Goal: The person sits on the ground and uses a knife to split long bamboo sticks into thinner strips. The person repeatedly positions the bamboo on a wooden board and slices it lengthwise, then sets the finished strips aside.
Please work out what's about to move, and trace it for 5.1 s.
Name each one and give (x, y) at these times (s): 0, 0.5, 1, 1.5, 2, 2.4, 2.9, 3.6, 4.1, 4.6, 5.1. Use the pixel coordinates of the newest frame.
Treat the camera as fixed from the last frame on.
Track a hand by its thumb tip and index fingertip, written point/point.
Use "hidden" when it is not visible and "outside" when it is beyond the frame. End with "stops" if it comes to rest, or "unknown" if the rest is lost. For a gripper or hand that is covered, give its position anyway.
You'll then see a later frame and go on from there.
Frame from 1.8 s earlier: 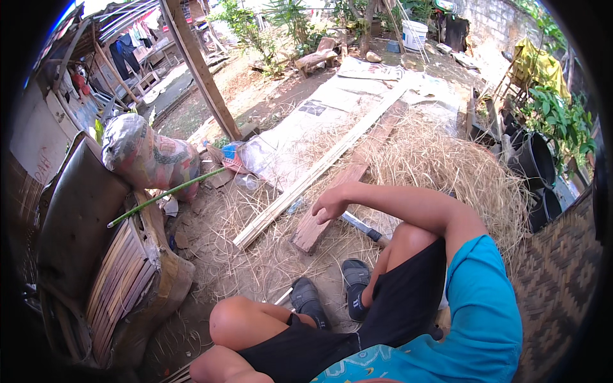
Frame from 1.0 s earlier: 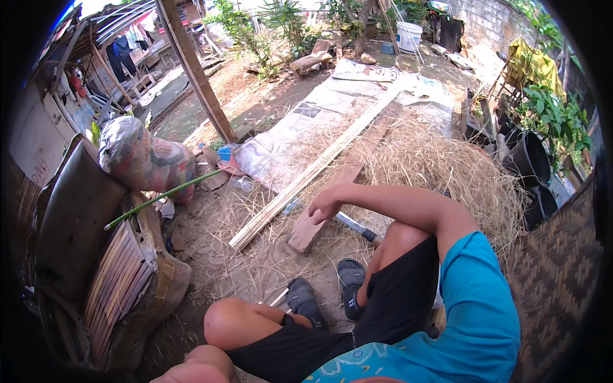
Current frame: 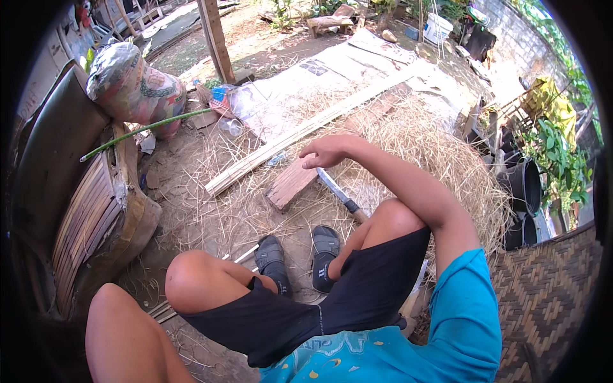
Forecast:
large knife with dark handle: (343, 197) (343, 197) (343, 197) (343, 197) (310, 130) (322, 128) (342, 130) (284, 145) (281, 139) (296, 116) (254, 154)
long thin bamboo strip: hidden hidden hidden hidden hidden hidden (297, 53) (320, 110) (317, 110) (317, 107) (308, 110)
left hand: (369, 361)/(351, 346) outside unknown
right hand: (304, 167)/(300, 154) (302, 167)/(302, 153) (300, 174)/(302, 152) (307, 159)/(317, 155) (311, 139)/(318, 128) (325, 135)/(330, 127) (342, 136)/(347, 134) (296, 158)/(295, 161) (295, 145)/(296, 149) (292, 141)/(292, 142) (276, 153)/(274, 148)

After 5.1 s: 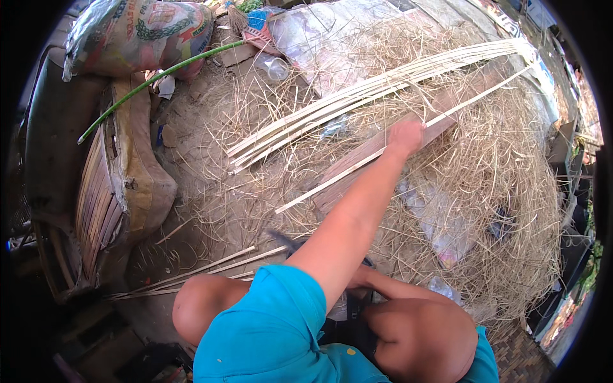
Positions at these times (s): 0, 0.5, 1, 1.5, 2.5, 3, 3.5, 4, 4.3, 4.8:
large knife with dark handle: (289, 244) (336, 182) (373, 187) (416, 194) (407, 208) (506, 194) (454, 198) (388, 235) (430, 206) (336, 268)
long thin bamboo strip: (421, 127) (417, 130) (417, 129) (437, 138) (478, 150) (468, 168) (465, 166) (475, 171) (444, 172) (382, 203)
left hand: (429, 125)/(422, 131) (428, 128)/(419, 130) (427, 130)/(417, 131) (296, 215)/(286, 217) (300, 251)/(296, 252) (306, 255)/(297, 256) (302, 256)/(294, 261) (295, 262)/(286, 265) (254, 280)/(246, 285) (287, 268)/(278, 265)
right hand: (332, 253)/(333, 229) (345, 246)/(345, 222) (320, 260)/(317, 242) (428, 233)/(436, 208) (405, 254)/(410, 237) (486, 210)/(489, 205) (446, 229)/(450, 221) (413, 249)/(419, 234) (432, 234)/(437, 220) (384, 274)/(390, 254)

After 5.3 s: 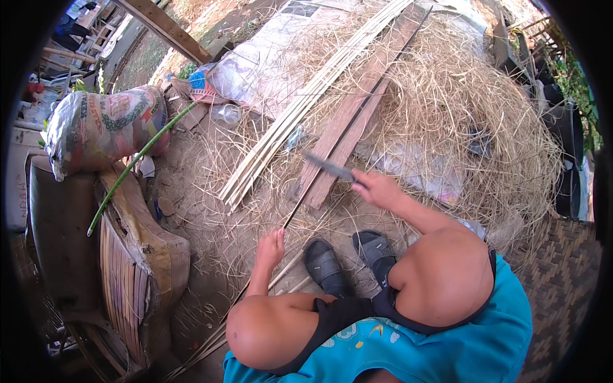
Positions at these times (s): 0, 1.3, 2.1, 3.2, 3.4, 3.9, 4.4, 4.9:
large knife with dark handle: (338, 171) (317, 214) (326, 192) (375, 141) (337, 176) (348, 152) (375, 145) (360, 144)
long thin bamboo strip: (328, 161) (325, 173) (313, 183) (311, 210) (309, 203) (307, 197) (301, 223) (288, 229)
left hand: (283, 230)/(280, 240) (282, 233)/(282, 245) (292, 221)/(286, 226) (282, 249)/(280, 255) (294, 229)/(287, 233) (284, 231)/(282, 243) (293, 232)/(293, 242) (285, 239)/(281, 244)
right hand: (373, 168)/(375, 159) (352, 194)/(350, 179) (350, 205)/(347, 189) (385, 158)/(388, 149) (358, 198)/(356, 182) (366, 174)/(366, 161) (382, 175)/(381, 161) (373, 161)/(375, 156)

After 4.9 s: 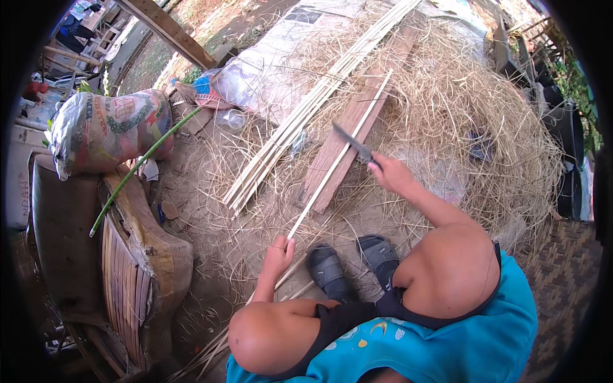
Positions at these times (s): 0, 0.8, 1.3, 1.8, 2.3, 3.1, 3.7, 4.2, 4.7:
large knife with dark handle: (359, 147) (360, 164) (323, 214) (347, 168) (347, 167) (416, 120) (360, 159) (343, 178) (391, 136)
long thin bamboo strip: (293, 231) (303, 229) (297, 229) (296, 237) (284, 250) (296, 240) (297, 231) (307, 220) (301, 225)
left hand: (291, 240)/(287, 245) (300, 232)/(298, 243) (299, 229)/(295, 235) (297, 232)/(295, 241) (284, 248)/(281, 264) (300, 233)/(302, 244) (299, 226)/(298, 234) (308, 218)/(309, 230) (302, 221)/(300, 233)
right hand: (372, 164)/(374, 159) (374, 178)/(374, 167) (349, 209)/(346, 196) (362, 183)/(361, 172) (363, 180)/(363, 168) (413, 137)/(416, 137) (373, 177)/(374, 164) (358, 193)/(359, 182) (397, 154)/(401, 149)

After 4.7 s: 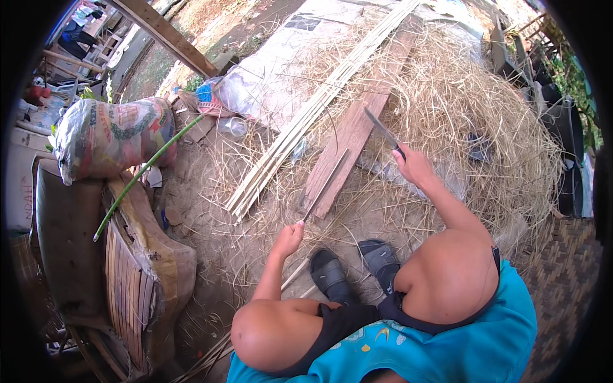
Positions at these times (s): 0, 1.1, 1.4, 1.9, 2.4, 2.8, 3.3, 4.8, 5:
large knife with dark handle: (388, 135) (372, 122) (385, 120) (376, 97) (284, 212) (325, 164) (312, 174) (288, 218) (300, 157)
long thin bamboo strip: hidden hidden hidden (301, 45) (358, 76) (356, 107) (351, 107) (336, 110) (332, 108)
left hand: (301, 221)/(299, 232) (283, 114)/(284, 115) (299, 108)/(296, 107) (292, 56)/(281, 63) (357, 83)/(353, 86) (356, 116)/(356, 118) (351, 116)/(353, 115) (340, 110)/(340, 115) (336, 108)/(338, 116)
right hand: (394, 153)/(398, 148) (379, 138)/(382, 130) (391, 135)/(393, 127) (380, 102)/(372, 107) (335, 228)/(334, 226) (350, 183)/(348, 182) (338, 189)/(337, 187) (320, 218)/(317, 216) (316, 178)/(315, 170)

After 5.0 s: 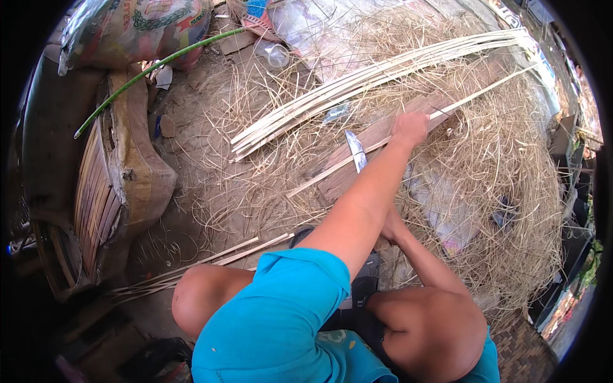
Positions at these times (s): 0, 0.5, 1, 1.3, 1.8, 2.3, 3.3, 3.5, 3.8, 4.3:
large knife with dark handle: (359, 158) (323, 200) (391, 147) (352, 189) (424, 200) (420, 178) (377, 230) (502, 170) (358, 262) (422, 208)
long thin bamboo strip: (429, 118) (430, 122) (428, 128) (437, 131) (448, 142) (474, 139) (469, 149) (466, 158) (467, 160) (466, 168)
left hand: (429, 118)/(423, 126) (430, 123)/(422, 128) (433, 131)/(422, 133) (441, 133)/(429, 135) (388, 145)/(377, 138) (328, 224)/(324, 232) (315, 246)/(304, 255) (309, 260)/(301, 267) (321, 262)/(309, 262) (295, 277)/(288, 280)
right hand: (368, 199)/(370, 185) (350, 239)/(347, 232) (382, 207)/(376, 204) (366, 235)/(360, 236) (417, 219)/(422, 211) (413, 221)/(418, 204) (418, 236)/(423, 220) (497, 191)/(497, 188) (397, 264)/(401, 245) (430, 238)/(435, 222)

